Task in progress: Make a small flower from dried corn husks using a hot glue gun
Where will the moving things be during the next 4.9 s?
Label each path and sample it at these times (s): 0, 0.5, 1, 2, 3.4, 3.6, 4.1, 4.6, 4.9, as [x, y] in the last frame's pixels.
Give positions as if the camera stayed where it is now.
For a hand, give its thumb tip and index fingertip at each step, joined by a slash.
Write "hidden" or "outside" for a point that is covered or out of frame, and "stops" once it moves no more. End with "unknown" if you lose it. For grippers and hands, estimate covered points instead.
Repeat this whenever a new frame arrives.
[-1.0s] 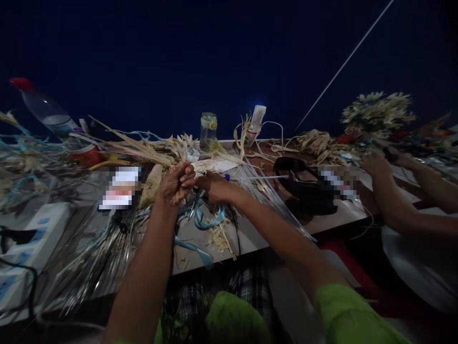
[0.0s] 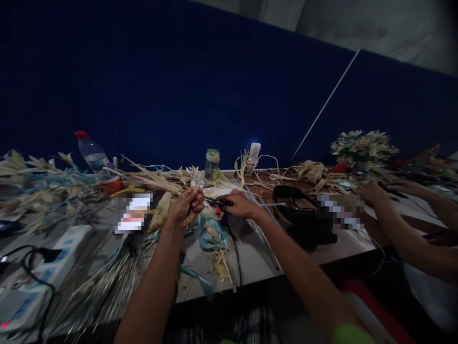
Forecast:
black-handled scissors: [221, 202] [222, 200] [225, 203] [235, 209] [239, 215] [239, 216] [239, 216] [239, 210] [220, 206]
thin corn husk strip: [200, 192] [192, 191] [200, 199] [207, 205] [211, 214] [211, 215] [211, 215] [203, 205] [194, 196]
left hand: [198, 190]/[200, 192] [192, 192]/[191, 194] [195, 198]/[191, 201] [201, 205]/[199, 209] [203, 213]/[199, 218] [202, 213]/[199, 219] [201, 214]/[198, 220] [200, 207]/[198, 210] [192, 198]/[191, 199]
right hand: [225, 207]/[218, 198] [221, 206]/[218, 198] [227, 206]/[223, 199] [234, 211]/[228, 209] [237, 216]/[230, 216] [236, 217]/[230, 218] [235, 218]/[229, 218] [235, 211]/[229, 208] [221, 214]/[217, 206]

